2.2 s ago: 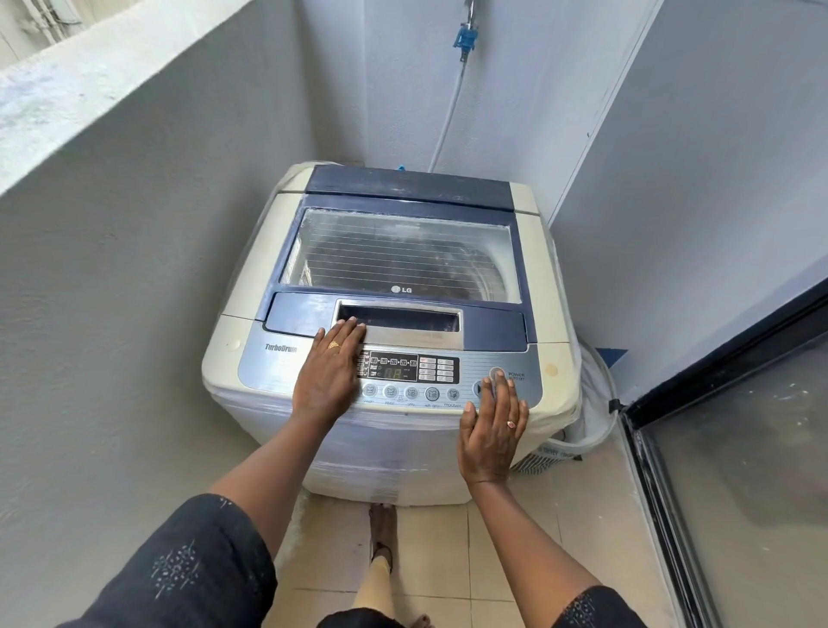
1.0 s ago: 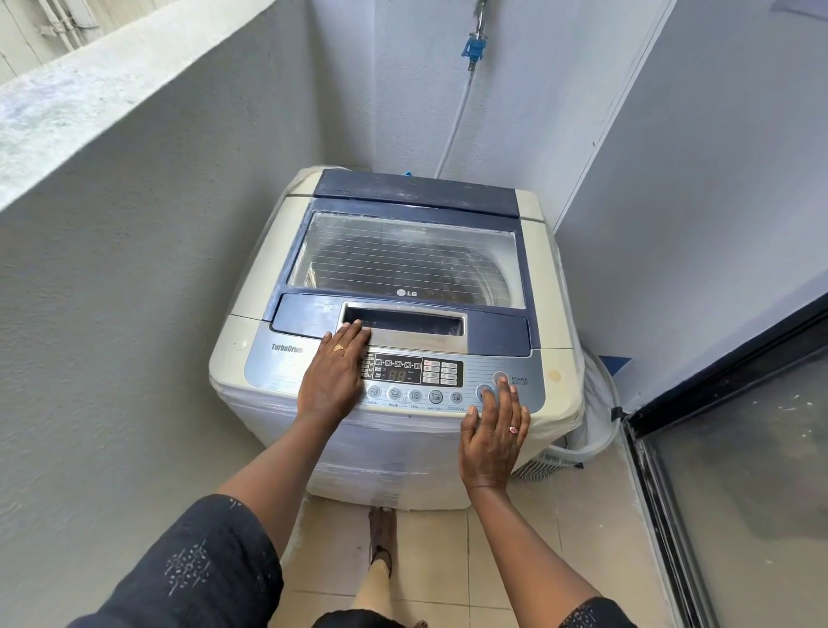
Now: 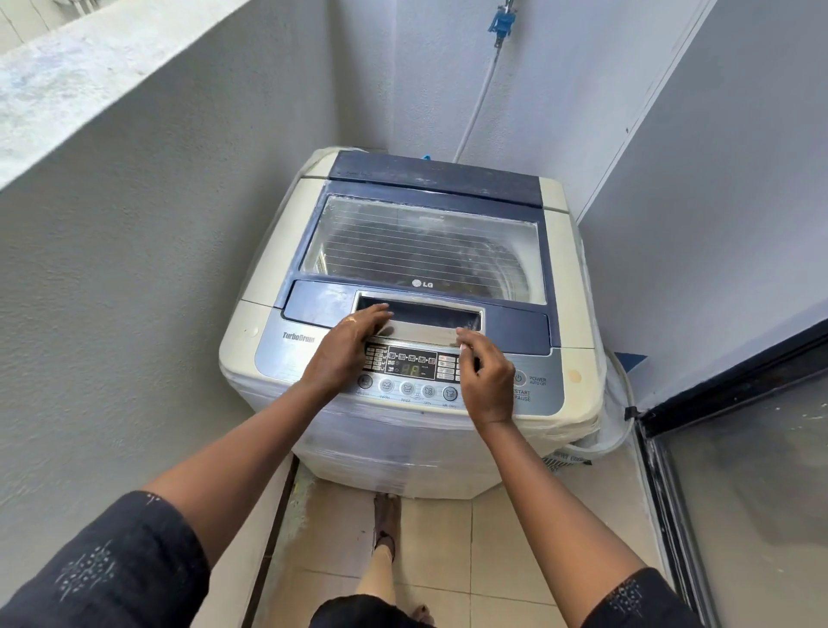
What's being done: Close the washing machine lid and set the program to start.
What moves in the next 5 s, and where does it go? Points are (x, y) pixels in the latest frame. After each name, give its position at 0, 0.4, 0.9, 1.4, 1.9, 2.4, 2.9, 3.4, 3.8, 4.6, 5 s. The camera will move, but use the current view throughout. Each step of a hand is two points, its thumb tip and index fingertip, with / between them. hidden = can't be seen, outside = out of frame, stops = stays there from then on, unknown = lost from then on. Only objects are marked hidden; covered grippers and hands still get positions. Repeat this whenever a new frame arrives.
left hand: (362, 332)/(387, 310) (409, 298)/(428, 343) (409, 292)/(432, 338) (414, 293)/(430, 340) (400, 286)/(431, 331) (408, 294)/(434, 313) (398, 297)/(425, 324) (402, 301)/(426, 324) (403, 300)/(428, 326) (393, 317)/(426, 328) (392, 318)/(424, 328)
right hand: (467, 345)/(458, 335) (475, 334)/(459, 333) (488, 346)/(484, 343) (502, 395)/(511, 393) (494, 372)/(490, 361) (452, 313)/(424, 328) (455, 318)/(427, 332) (454, 319)/(427, 332) (452, 319)/(427, 335) (454, 314)/(427, 333) (456, 312)/(428, 334)

